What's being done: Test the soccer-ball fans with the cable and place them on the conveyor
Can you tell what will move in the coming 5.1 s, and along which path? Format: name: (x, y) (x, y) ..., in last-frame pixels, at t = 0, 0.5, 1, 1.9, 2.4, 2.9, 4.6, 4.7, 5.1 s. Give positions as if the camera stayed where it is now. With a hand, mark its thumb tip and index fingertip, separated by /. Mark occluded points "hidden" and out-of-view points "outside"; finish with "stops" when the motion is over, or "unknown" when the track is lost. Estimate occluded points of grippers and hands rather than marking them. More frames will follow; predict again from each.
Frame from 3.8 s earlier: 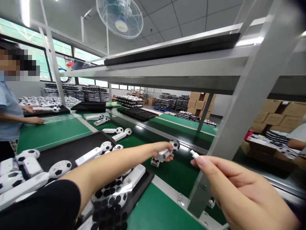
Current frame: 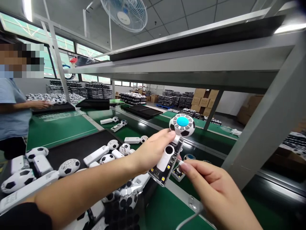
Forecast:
white charging cable: (181, 162) (189, 162) (186, 169) (224, 168) (258, 166) (207, 155) (233, 160) (229, 161) (151, 197)
soccer-ball fan: (171, 151) (174, 153) (179, 156) (163, 130) (206, 183) stops
soccer-ball fan: (136, 140) (136, 140) (136, 140) (136, 140) (136, 140) hidden (175, 159) (175, 158) (175, 161)
left hand: (178, 133)/(183, 140) (176, 131)/(183, 143) (183, 137)/(194, 131) (159, 120)/(164, 128) unknown
right hand: (179, 160)/(173, 169) (187, 163)/(179, 167) (184, 168)/(186, 190) unknown

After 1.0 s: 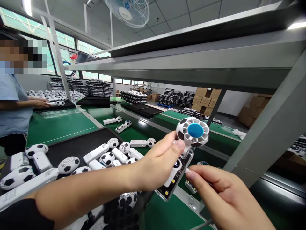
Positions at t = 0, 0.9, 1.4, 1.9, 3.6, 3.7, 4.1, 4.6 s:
white charging cable: (187, 171) (229, 171) (267, 171) (211, 157) (238, 163) (234, 163) (151, 198) (143, 222)
soccer-ball fan: (182, 158) (166, 131) (207, 184) stops
soccer-ball fan: (142, 143) (142, 143) (142, 143) hidden (175, 159) (176, 158) (176, 162) (176, 162)
clear sheet of black round stickers: (122, 211) (122, 211) (122, 211) (122, 211) (122, 211) (122, 211) (122, 211) outside
left hand: (185, 138)/(197, 132) (160, 119)/(165, 128) unknown

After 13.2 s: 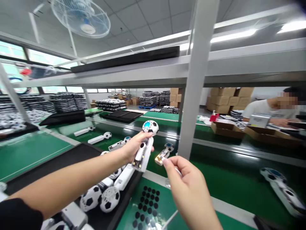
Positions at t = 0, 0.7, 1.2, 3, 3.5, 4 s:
white charging cable: (166, 162) (150, 169) (149, 175) hidden (161, 159) (149, 178)
soccer-ball fan: (145, 146) (140, 164) (141, 168) hidden hidden hidden
soccer-ball fan: hidden hidden hidden (196, 141) (136, 157) (136, 168)
left hand: (151, 132)/(151, 137) (151, 144)/(151, 142) (152, 145)/(154, 144) (207, 149)/(206, 143) (146, 134)/(153, 132) (148, 147)/(159, 143)
right hand: (164, 156)/(164, 170) (148, 165)/(152, 184) (147, 171)/(155, 190) unknown

